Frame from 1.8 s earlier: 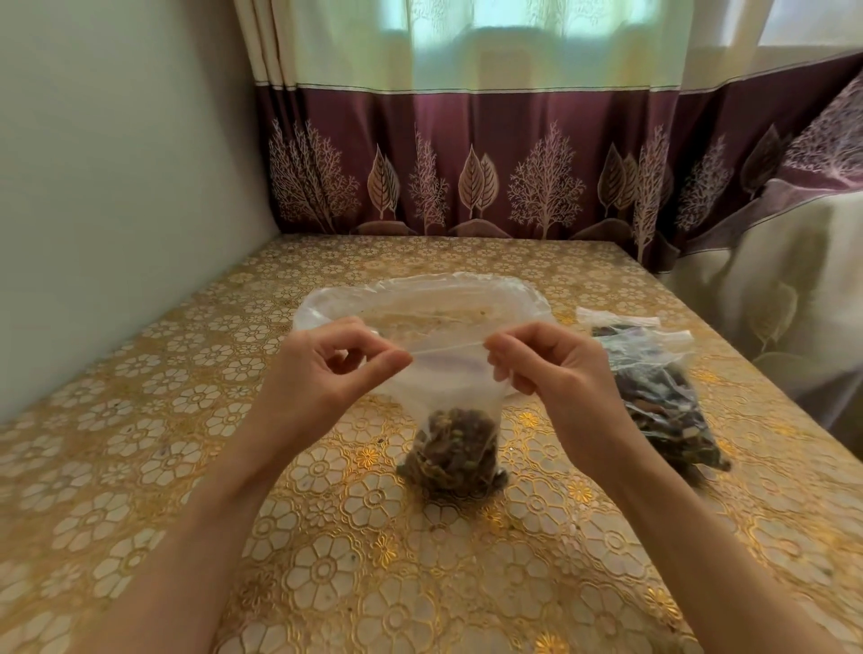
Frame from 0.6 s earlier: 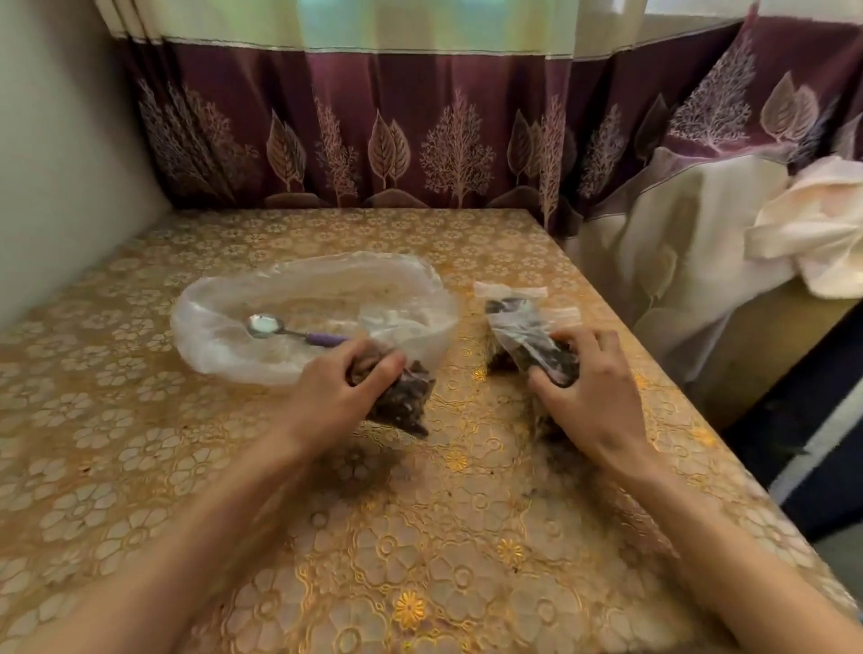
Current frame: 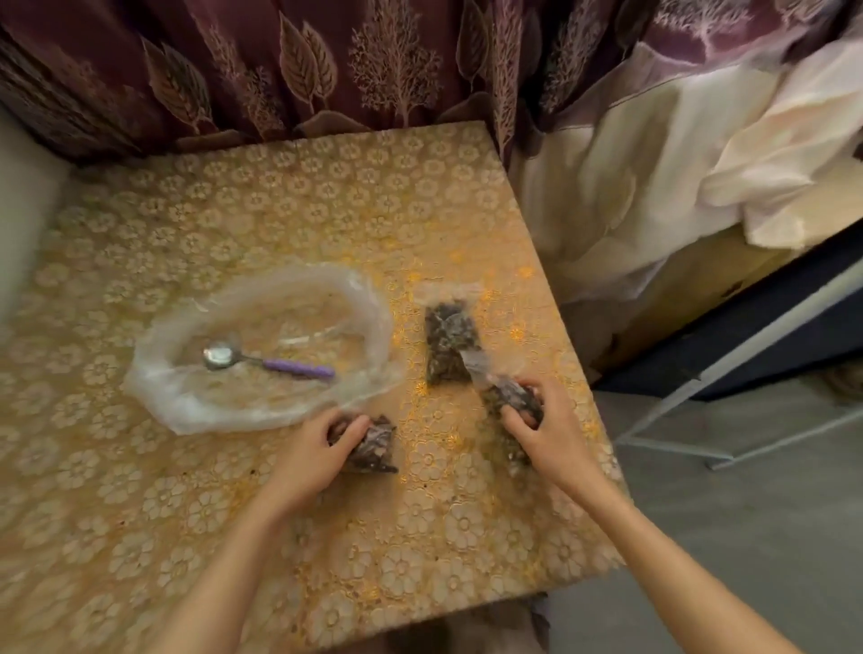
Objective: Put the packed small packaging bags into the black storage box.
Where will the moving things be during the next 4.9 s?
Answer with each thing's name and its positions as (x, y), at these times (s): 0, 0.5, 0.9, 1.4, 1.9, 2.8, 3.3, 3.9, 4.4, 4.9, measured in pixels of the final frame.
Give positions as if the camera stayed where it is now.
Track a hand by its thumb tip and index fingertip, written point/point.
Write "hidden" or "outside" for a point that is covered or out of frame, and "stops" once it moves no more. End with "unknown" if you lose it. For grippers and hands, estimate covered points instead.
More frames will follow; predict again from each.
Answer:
small zip bag of brown dried herbs: (367, 432) (467, 461) outside outside outside outside outside outside outside outside
small zip bag of green dried herbs: (507, 407) outside outside hidden hidden hidden hidden hidden hidden hidden
left hand: (367, 419)/(374, 421) (466, 440)/(469, 441) outside outside outside outside outside outside outside outside
right hand: (500, 408)/(508, 381) outside outside unknown

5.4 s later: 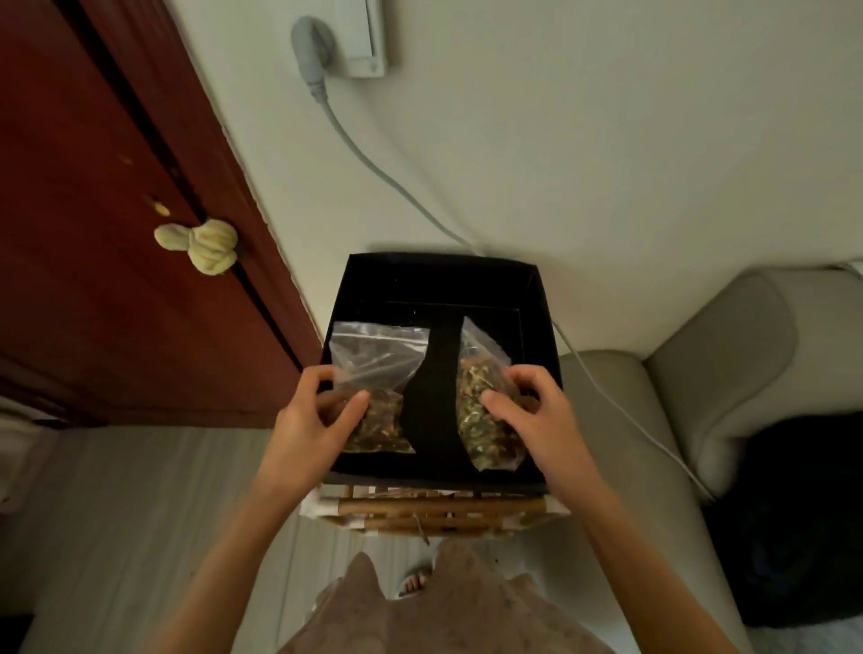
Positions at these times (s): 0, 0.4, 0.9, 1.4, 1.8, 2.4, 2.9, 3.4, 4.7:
small zip bag of green dried herbs: (487, 402) (437, 400) (436, 400) (439, 401) (439, 401) hidden hidden hidden hidden
left hand: (365, 393)/(351, 378) (384, 399)/(371, 389) (388, 395)/(370, 381) (259, 514)/(273, 494) outside outside unknown
right hand: (482, 395)/(492, 381) (424, 399)/(447, 384) (440, 387)/(445, 381) (444, 375)/(428, 380) (363, 479)/(349, 500) outside outside unknown

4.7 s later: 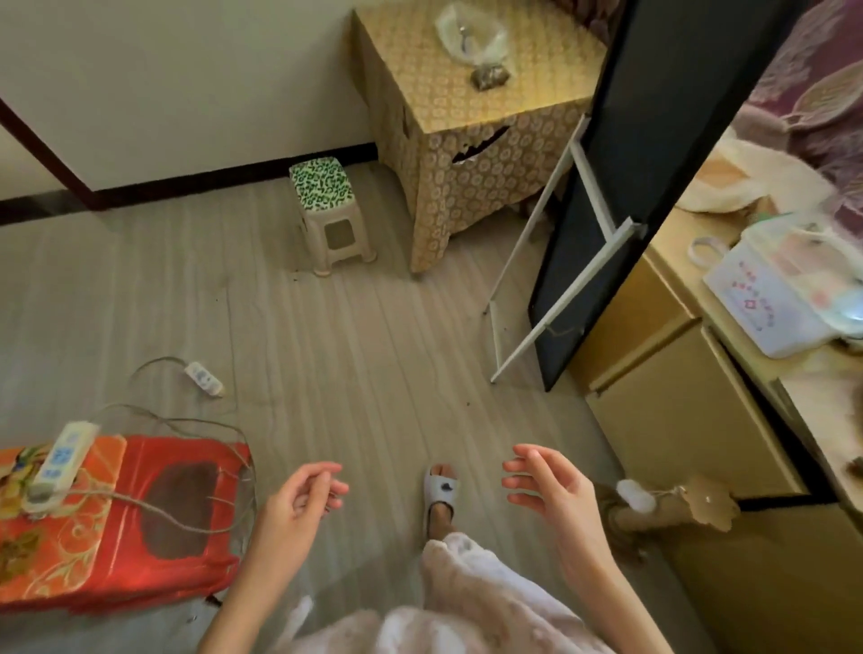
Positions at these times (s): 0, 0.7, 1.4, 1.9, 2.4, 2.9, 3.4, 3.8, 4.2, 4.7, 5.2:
fuller zip bag of mixed dried herbs: (491, 76) (491, 76) (491, 76) (491, 76) (491, 76) (492, 76) (496, 49) (479, 51) (431, 107) (322, 200) (303, 271)
left hand: (325, 478)/(341, 474) (356, 268)/(368, 264) (380, 107)/(390, 104) (400, 43)/(408, 39) (410, 39)/(417, 36) (399, 34)/(406, 35) (412, 23)/(419, 21) (436, 12)/(440, 12) (446, 51)/(445, 55) (432, 111)/(427, 121) (474, 220)/(466, 226)
right hand: (528, 452)/(509, 453) (528, 230)/(516, 235) (492, 104)/(483, 108) (501, 31)/(494, 33) (493, 54)/(495, 71) (487, 65)/(493, 88) (485, 40)/(501, 57) (475, 44)/(485, 58) (437, 87)/(445, 127) (338, 194)/(334, 214) (321, 272)/(306, 295)

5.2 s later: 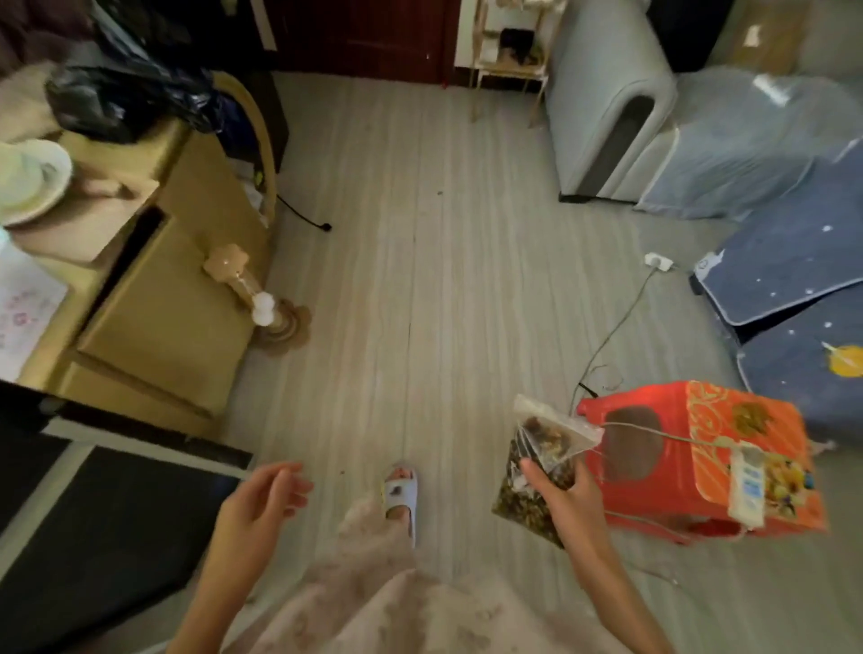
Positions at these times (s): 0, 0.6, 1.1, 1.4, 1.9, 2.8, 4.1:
fuller zip bag of mixed dried herbs: (543, 472) (512, 274) (538, 140) (543, 103) (549, 27) outside outside
left hand: (289, 473)/(305, 469) (355, 229)/(367, 228) (391, 135)/(403, 136) (408, 100)/(419, 101) outside outside outside
right hand: (521, 459)/(540, 443) (497, 263)/(510, 263) (525, 134)/(532, 138) (532, 99)/(540, 100) (541, 15)/(550, 30) outside outside

